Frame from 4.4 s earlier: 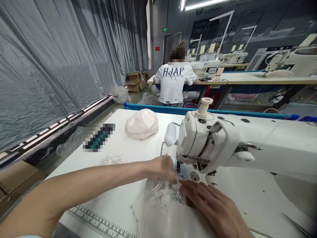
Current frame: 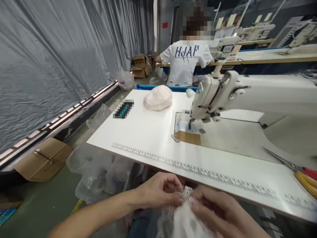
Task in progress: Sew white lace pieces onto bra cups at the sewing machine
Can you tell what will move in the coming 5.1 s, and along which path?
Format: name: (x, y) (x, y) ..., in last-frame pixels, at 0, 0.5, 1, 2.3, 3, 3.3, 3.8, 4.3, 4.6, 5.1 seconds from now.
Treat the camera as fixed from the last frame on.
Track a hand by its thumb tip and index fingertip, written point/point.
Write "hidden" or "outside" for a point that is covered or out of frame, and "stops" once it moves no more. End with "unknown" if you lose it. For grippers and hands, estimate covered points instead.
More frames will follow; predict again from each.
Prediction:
white bra cup with lace: (181, 219) outside (194, 226) outside outside outside outside outside stops
left hand: (186, 204)/(181, 194) (190, 232)/(198, 226) (192, 235)/(191, 216) outside outside outside outside outside outside outside
right hand: (193, 205)/(196, 216) (197, 223)/(204, 235) (200, 222)/(203, 233) outside outside outside outside outside outside outside

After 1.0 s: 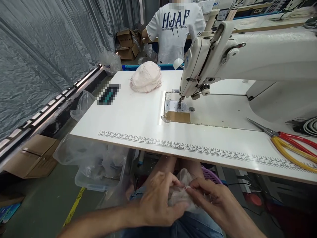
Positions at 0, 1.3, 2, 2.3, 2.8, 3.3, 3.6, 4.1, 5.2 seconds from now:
white bra cup with lace: (182, 194) (188, 211) (182, 213) (182, 214) (181, 213) (183, 211) (182, 209) (182, 211) (182, 208)
left hand: (180, 202)/(180, 186) (185, 216)/(183, 214) (180, 225)/(179, 211) (181, 233)/(177, 216) (174, 220)/(178, 212) (186, 223)/(174, 213) (182, 216)/(174, 210) (180, 216)/(173, 212) (182, 214)/(178, 206)
right hand: (187, 190)/(190, 198) (194, 209)/(195, 216) (191, 214)/(194, 219) (191, 212)/(196, 218) (189, 208)/(194, 215) (184, 205)/(187, 210) (185, 215)/(181, 206) (183, 207)/(183, 214) (181, 210)/(181, 208)

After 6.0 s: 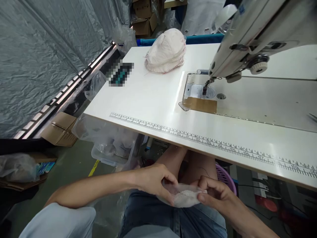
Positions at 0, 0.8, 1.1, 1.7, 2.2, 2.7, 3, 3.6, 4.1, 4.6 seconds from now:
left hand: (176, 208)/(179, 196) (171, 204)/(178, 193) (165, 199)/(176, 191) (179, 202)/(179, 195) (183, 203)/(182, 194) (178, 199)/(175, 194) (177, 201)/(175, 195) (176, 202)/(178, 193) (185, 201)/(180, 193) (186, 200)/(181, 191)
right hand: (197, 195)/(203, 201) (199, 197)/(207, 204) (195, 194)/(204, 201) (190, 196)/(195, 201) (186, 194)/(186, 199) (183, 197)/(182, 195) (181, 197)/(182, 199) (181, 197)/(183, 200) (182, 198)/(184, 201) (186, 198)/(187, 199)

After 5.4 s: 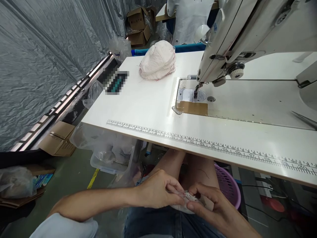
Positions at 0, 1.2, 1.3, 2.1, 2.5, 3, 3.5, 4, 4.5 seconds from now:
white bra cup with lace: (188, 202) (181, 200) (181, 200) (181, 201) (180, 201) (181, 203) (180, 203) stops
left hand: (187, 206)/(186, 198) (176, 206)/(184, 192) (176, 205)/(184, 192) (177, 206)/(178, 197) (174, 208)/(179, 199) (177, 211)/(177, 201) (176, 208)/(175, 201) (176, 214)/(175, 201) (180, 205)/(177, 197)
right hand: (187, 204)/(188, 201) (183, 197)/(188, 206) (184, 198)/(187, 205) (183, 198)/(187, 204) (182, 198)/(186, 203) (182, 198)/(187, 204) (184, 206)/(185, 205) (181, 204)/(184, 205) (186, 203)/(186, 201)

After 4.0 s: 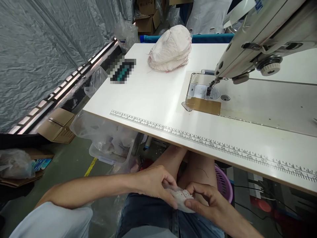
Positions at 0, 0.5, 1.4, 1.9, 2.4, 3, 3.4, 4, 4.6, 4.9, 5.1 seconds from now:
white bra cup with lace: (182, 200) (182, 199) (174, 197) (172, 188) (222, 184) (211, 201) (206, 207) (205, 216) (206, 197) (201, 197) (197, 196)
left hand: (180, 212)/(177, 198) (185, 203)/(179, 194) (184, 198)/(175, 190) (184, 183)/(172, 177) (177, 98)/(176, 87) (222, 199)/(206, 190) (220, 211)/(205, 201) (225, 220)/(211, 208) (235, 204)/(208, 195) (219, 198)/(203, 194) (208, 196)/(198, 192)
right hand: (184, 202)/(186, 203) (190, 202)/(188, 199) (183, 195)/(185, 192) (194, 181)/(196, 187) (228, 165)/(211, 161) (232, 196)/(218, 195) (232, 198)/(229, 206) (253, 212)/(250, 221) (220, 206)/(222, 206) (224, 205)/(223, 213) (233, 201)/(231, 206)

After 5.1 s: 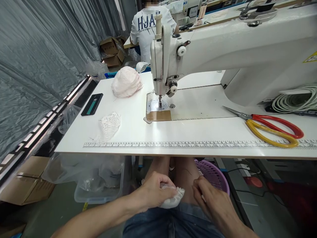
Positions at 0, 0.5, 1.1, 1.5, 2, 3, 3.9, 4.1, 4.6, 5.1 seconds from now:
left hand: (178, 192)/(175, 193) (177, 189)/(176, 189) (179, 189)/(177, 192) (182, 191)/(177, 194) (182, 192)/(176, 193) (181, 201)/(176, 197) (181, 199)/(174, 190) (180, 198)/(174, 191) (179, 199)/(174, 193) (180, 197)/(174, 198)
right hand: (199, 189)/(200, 194) (185, 194)/(185, 198) (240, 203)/(218, 196) (190, 201)/(184, 198) unknown

